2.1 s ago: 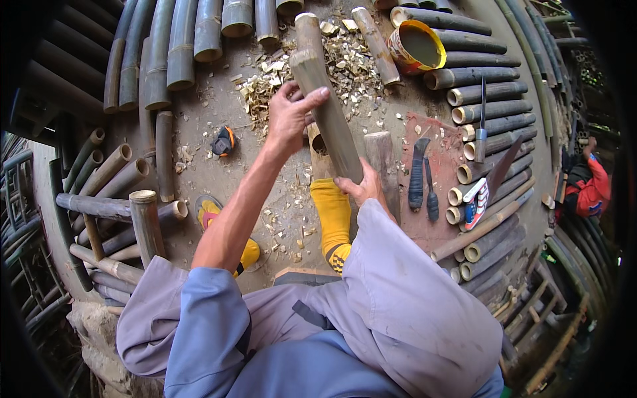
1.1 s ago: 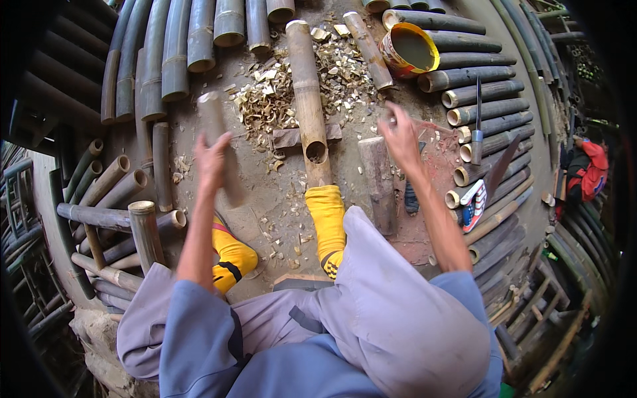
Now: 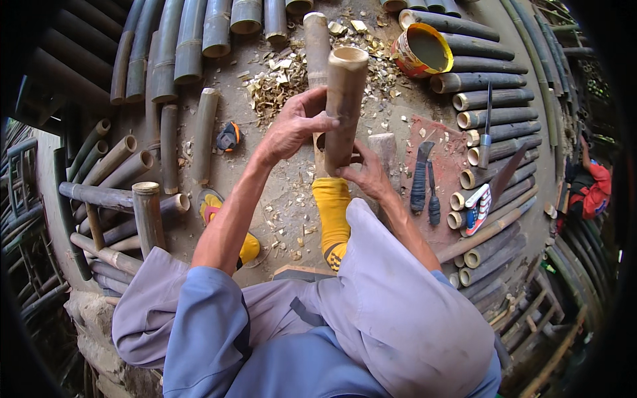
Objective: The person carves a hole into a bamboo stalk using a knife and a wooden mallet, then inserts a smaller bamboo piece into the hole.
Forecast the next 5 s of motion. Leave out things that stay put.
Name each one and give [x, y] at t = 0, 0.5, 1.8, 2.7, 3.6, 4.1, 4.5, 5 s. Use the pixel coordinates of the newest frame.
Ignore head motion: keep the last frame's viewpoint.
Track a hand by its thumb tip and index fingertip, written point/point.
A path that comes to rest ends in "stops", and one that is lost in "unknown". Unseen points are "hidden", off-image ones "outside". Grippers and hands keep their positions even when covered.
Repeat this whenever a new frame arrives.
short tan bamboo piece: [342, 109] [339, 128] [341, 171] [334, 171] [253, 132] stops
curved knife with black handle: [420, 177] [420, 177] [422, 167] [423, 120] [383, 153] [357, 180] [357, 176] [337, 198]
left hand: [339, 124]/[344, 91] [338, 151]/[339, 111] [326, 92]/[318, 88] [360, 154]/[365, 147] [329, 87]/[320, 90] [352, 170]/[363, 174] [354, 165]/[365, 168] [333, 180]/[342, 193]
right hand: [334, 171]/[340, 142] [331, 151]/[330, 132] [413, 186]/[428, 170] [416, 124]/[415, 115] [376, 168]/[381, 148] [379, 192]/[357, 162] [381, 180]/[355, 159] [341, 204]/[334, 177]

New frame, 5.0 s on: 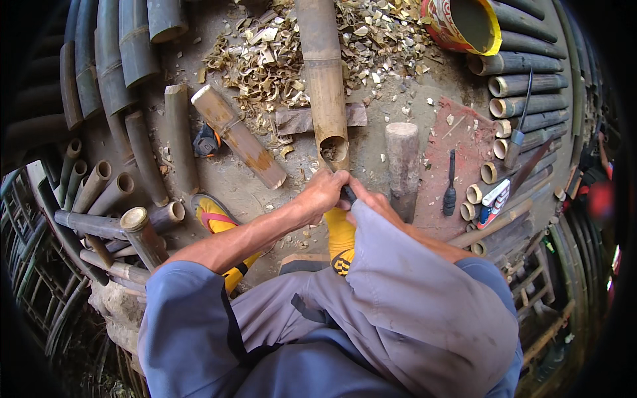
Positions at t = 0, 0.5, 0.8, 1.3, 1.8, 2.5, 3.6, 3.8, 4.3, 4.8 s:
short tan bamboo piece: [239, 136] [239, 136] [239, 136] [239, 136] [239, 136] [239, 136] [239, 136] [239, 136] [253, 128] [318, 127]
curved knife with black handle: [346, 191] [380, 158] [366, 120] [340, 126] [261, 156] [311, 219] [256, 196] [363, 167] [447, 149] [436, 234]
left hand: [343, 177]/[352, 191] [357, 145]/[376, 145] [331, 141]/[349, 128] [340, 182]/[326, 157] [240, 168]/[241, 151] [316, 236]/[305, 219] [266, 213]/[256, 205] [342, 212]/[328, 177] [257, 132]/[244, 119] [330, 157]/[322, 113]
right hand: [352, 212]/[344, 177] [386, 166]/[366, 135] [367, 146]/[363, 138] [366, 167]/[379, 111] [277, 175]/[269, 150] [319, 215]/[306, 218] [299, 195]/[287, 150] [347, 183]/[351, 141] [438, 166]/[454, 152] [335, 180]/[346, 140]

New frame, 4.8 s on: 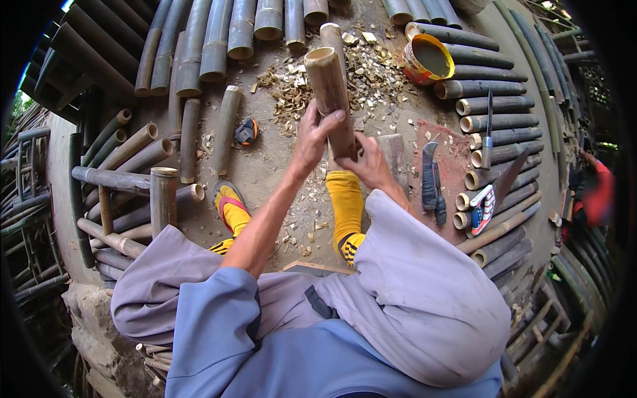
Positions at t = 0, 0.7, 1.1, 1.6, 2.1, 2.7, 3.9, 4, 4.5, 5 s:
short tan bamboo piece: [332, 102] [344, 117] [354, 116] [346, 121] [376, 122] [372, 142] [377, 134] [377, 134] [371, 135] [370, 131]
wooden log mallet: [392, 162] [392, 162] [392, 162] [392, 162] [392, 162] [392, 162] [399, 173] [426, 176] [429, 129] [437, 150]
left hand: [339, 115]/[335, 98] [348, 143]/[342, 107] [355, 143]/[351, 111] [337, 150]/[338, 114] [397, 125]/[385, 102] [395, 158]/[398, 135] [401, 145]/[399, 119] [401, 145]/[399, 119] [393, 145]/[392, 120] [391, 147]/[387, 121]
right hand: [341, 163]/[349, 136] [397, 39]/[396, 30] [331, 62]/[335, 54] [332, 51]/[341, 45] [377, 107]/[376, 98] [396, 127]/[398, 129] [412, 194]/[437, 170] [431, 199]/[462, 171] [428, 198]/[460, 137] [424, 192]/[446, 156]

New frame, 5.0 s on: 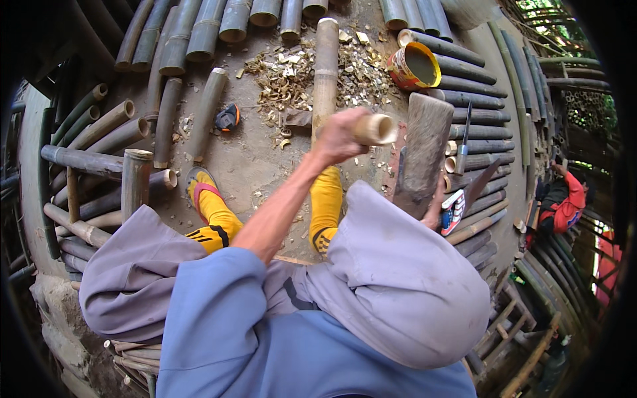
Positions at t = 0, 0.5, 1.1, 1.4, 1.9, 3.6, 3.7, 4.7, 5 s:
short tan bamboo piece: [358, 129] [305, 130] [341, 143] [341, 146] [340, 149] [251, 91] stops
black-handled chisel: [411, 194] [411, 194] [411, 194] [411, 194] [411, 194] [427, 197] [431, 196] [301, 113] [302, 115]
wooden log mallet: [422, 154] [354, 182] [354, 182] [354, 182] [354, 182] [354, 182] [354, 182] [364, 189] [377, 173]
left hand: [373, 147]/[373, 121] [326, 138]/[319, 118] [359, 148]/[347, 136] [352, 144]/[345, 135] [357, 151]/[355, 139] [300, 116]/[306, 96] [315, 130]/[325, 111] [307, 113]/[296, 101] [312, 114]/[303, 107]
right hand: [406, 192]/[428, 160] [371, 203]/[378, 190] [351, 122]/[346, 128] [347, 118]/[347, 131] [349, 130]/[351, 140] [418, 217]/[428, 208] [419, 217]/[430, 208] [354, 234]/[376, 206] [373, 211]/[395, 172]

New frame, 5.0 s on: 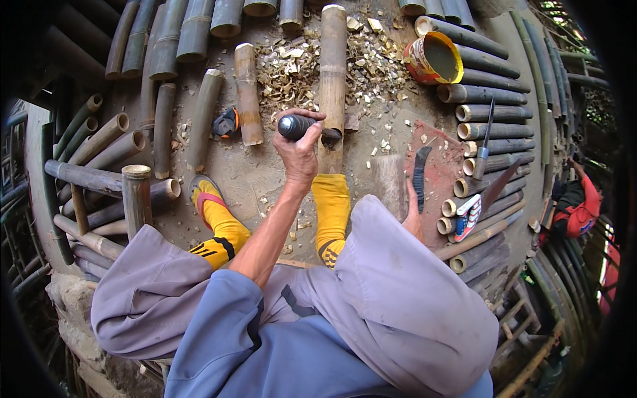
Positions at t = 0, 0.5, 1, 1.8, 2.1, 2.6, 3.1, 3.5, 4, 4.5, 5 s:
black-handled chisel: [304, 128] [310, 132] hidden hidden hidden [295, 147] [307, 139] [324, 133] [345, 125] [367, 117] [376, 122]
wooden log mallet: [390, 184] [341, 80] [340, 126] [377, 118] [381, 126] [406, 144] [385, 135] [331, 134] [364, 97] [481, 96] [416, 129]
left hand: [317, 122]/[307, 113] [317, 132]/[308, 121] [348, 134]/[341, 117] [370, 131]/[371, 114] [371, 138]/[374, 118] [307, 151]/[300, 135] [311, 153]/[313, 132] [326, 146]/[320, 117] [361, 141]/[360, 119] [375, 135]/[378, 113] [380, 139]/[378, 122]
right hand: [384, 222]/[410, 180] [378, 151]/[373, 71] [376, 149]/[329, 107] [402, 161]/[406, 92] [398, 173]/[416, 111] [397, 174]/[431, 116] [384, 174]/[409, 110] [364, 166]/[336, 108] [402, 158]/[403, 79] [429, 135]/[479, 81] [418, 164]/[442, 104]

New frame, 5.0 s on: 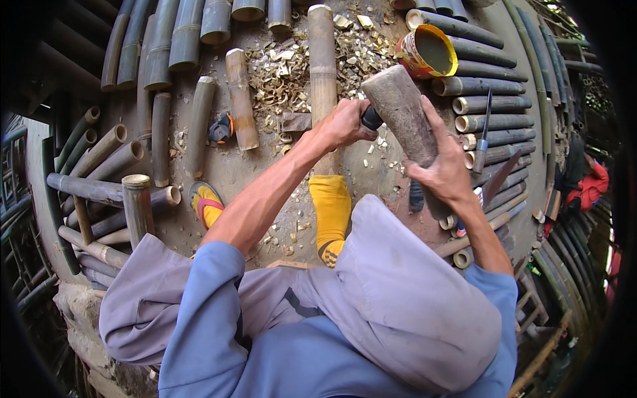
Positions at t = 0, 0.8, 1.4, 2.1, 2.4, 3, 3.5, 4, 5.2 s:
black-handled chisel: [369, 118] [308, 146] [353, 153] [364, 140] [363, 140] [364, 135] [353, 135] [358, 156] [351, 157]
wooden log mallet: [408, 124] [406, 118] [377, 114] [428, 198] [427, 195] [428, 154] [478, 151] [448, 160] [402, 170]
left hand: [374, 136]/[371, 119] [328, 143]/[320, 134] [370, 163]/[376, 157] [377, 150]/[387, 129] [382, 147]/[391, 130] [378, 145]/[385, 124] [361, 144]/[360, 123] [373, 162]/[381, 146] [369, 170]/[372, 158]
right hand: [412, 159]/[433, 97] [396, 192]/[452, 117] [395, 168]/[404, 102] [417, 222]/[448, 183] [415, 222]/[447, 185] [421, 184]/[463, 139] [409, 190]/[471, 134] [426, 183]/[470, 150] [387, 212]/[423, 165]

